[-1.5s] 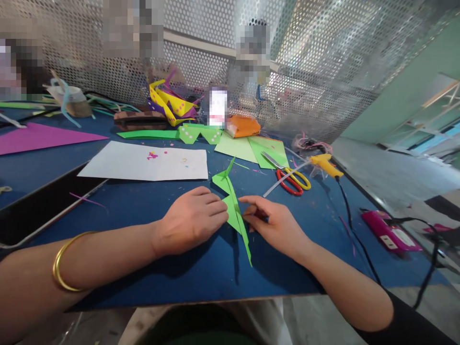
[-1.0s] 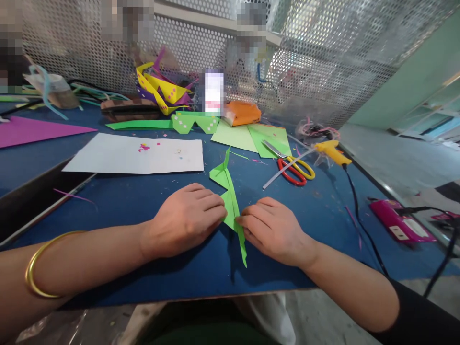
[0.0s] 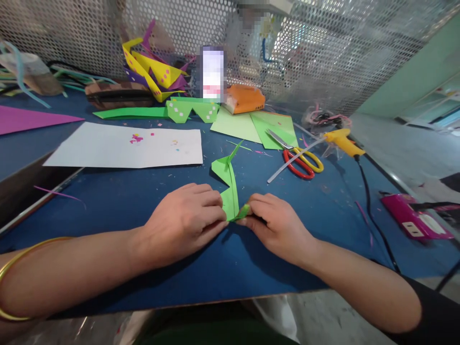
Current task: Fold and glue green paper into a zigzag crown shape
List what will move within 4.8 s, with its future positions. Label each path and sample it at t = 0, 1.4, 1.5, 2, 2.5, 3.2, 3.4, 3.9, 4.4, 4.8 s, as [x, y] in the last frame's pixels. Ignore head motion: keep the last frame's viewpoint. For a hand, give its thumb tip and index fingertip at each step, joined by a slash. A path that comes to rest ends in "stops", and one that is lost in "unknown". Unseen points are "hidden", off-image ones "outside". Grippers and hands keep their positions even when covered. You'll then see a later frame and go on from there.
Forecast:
plain green folded paper glasses: [231, 190] [230, 186] [231, 185] [229, 184] [228, 184] [226, 185] [227, 186] [207, 156] [208, 153] [221, 159]
left hand: [227, 217]/[221, 224] [225, 210]/[227, 214] [226, 214]/[227, 218] [219, 242]/[223, 231] [216, 240]/[222, 229] [205, 206]/[214, 213] [212, 207]/[218, 209] [177, 142]/[181, 147] [169, 137]/[177, 131] [165, 135]/[178, 140]
right hand: [239, 217]/[244, 224] [238, 214]/[248, 211] [238, 214]/[248, 211] [249, 237]/[237, 212] [252, 244]/[236, 216] [242, 220]/[249, 201] [232, 213]/[239, 216] [270, 128]/[264, 124] [245, 160]/[242, 154] [257, 155]/[263, 170]

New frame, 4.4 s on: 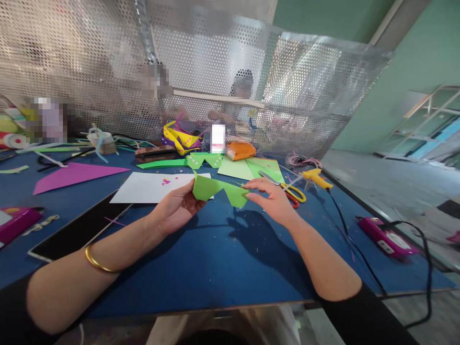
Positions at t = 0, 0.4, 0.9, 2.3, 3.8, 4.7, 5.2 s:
plain green folded paper glasses: [221, 190] [230, 194] [230, 198] [227, 196] [226, 225] stops
yellow hot glue gun with glue stick: [316, 177] [316, 177] [316, 177] [316, 177] [312, 174] [314, 176] [329, 164]
left hand: [197, 180]/[203, 177] [197, 180]/[202, 182] [214, 194]/[212, 189] [217, 199]/[212, 206] [215, 197]/[215, 208] [223, 210]/[216, 220] [222, 218]/[214, 225]
right hand: [247, 194]/[244, 190] [254, 190]/[259, 200] [252, 194]/[258, 203] [249, 192]/[250, 199] [311, 185]/[318, 179] [317, 184]/[318, 178] [331, 175]/[334, 166]

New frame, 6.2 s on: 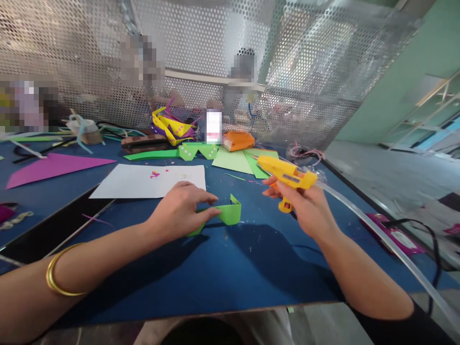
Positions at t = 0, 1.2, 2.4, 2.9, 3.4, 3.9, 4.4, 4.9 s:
plain green folded paper glasses: [221, 213] [195, 210] [192, 213] [194, 213] [195, 234] [194, 226] stops
yellow hot glue gun with glue stick: [289, 174] [252, 205] [249, 206] [247, 205] [249, 194] [248, 193] [244, 195] [243, 196]
left hand: [219, 210]/[218, 203] [205, 189]/[205, 193] [206, 191]/[205, 196] [206, 192]/[206, 196] [214, 207]/[217, 205] [291, 246]/[280, 287] [293, 232]/[289, 277] [293, 231]/[291, 278]
right hand: [277, 182]/[269, 182] [241, 210]/[242, 207] [242, 212]/[246, 215] [238, 213]/[245, 213] [240, 204]/[243, 196] [242, 203]/[245, 191] [241, 203]/[242, 194] [241, 204]/[242, 196]

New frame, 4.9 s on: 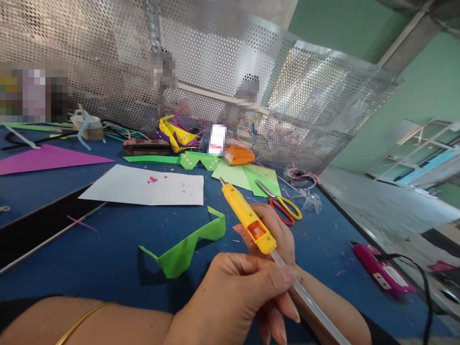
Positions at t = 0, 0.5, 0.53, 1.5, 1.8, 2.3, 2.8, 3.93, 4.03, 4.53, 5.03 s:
yellow hot glue gun with glue stick: [248, 218] [248, 217] [248, 217] [248, 218] [248, 218] [247, 216] [246, 214] [252, 197] [247, 196] [241, 203] [249, 199]
left hand: [297, 262]/[294, 316] [298, 267]/[294, 317] [297, 267]/[293, 316] [299, 266]/[283, 312] [294, 262]/[288, 299] [295, 262]/[275, 303] [292, 259]/[289, 297] [264, 208]/[262, 205] [260, 202]/[258, 200] [250, 212]/[251, 211] [261, 216]/[256, 208]

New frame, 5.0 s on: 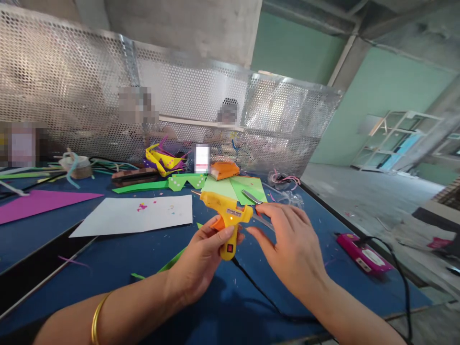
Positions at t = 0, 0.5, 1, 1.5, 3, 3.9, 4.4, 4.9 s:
yellow hot glue gun with glue stick: [226, 211] [231, 213] [232, 215] [233, 218] [237, 223] [237, 221] [237, 224] [235, 219]
left hand: [236, 224]/[235, 218] [240, 230]/[238, 220] [242, 233]/[241, 222] [244, 238]/[245, 227] [246, 246]/[250, 235] [245, 243]/[247, 233] [246, 245]/[249, 235] [245, 239]/[243, 230]
right hand: [257, 221]/[260, 211] [266, 224]/[260, 220] [269, 225]/[264, 222] [270, 226]/[265, 223] [278, 239]/[275, 232] [283, 235]/[273, 222] [283, 238]/[272, 231] [256, 283]/[257, 265]

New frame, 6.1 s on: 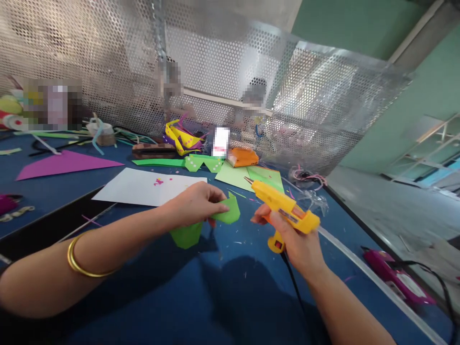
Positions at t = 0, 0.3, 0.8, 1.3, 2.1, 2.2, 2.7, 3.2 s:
yellow hot glue gun with glue stick: [285, 207] [275, 218] [272, 220] stops
left hand: [230, 212]/[224, 218] [231, 197]/[229, 205] [231, 196]/[231, 205] [231, 198]/[232, 205] [231, 197]/[229, 207] stops
right hand: [270, 211]/[261, 213] [261, 223]/[256, 228] [255, 223]/[256, 229] [255, 223]/[258, 232] [254, 223]/[263, 236] stops

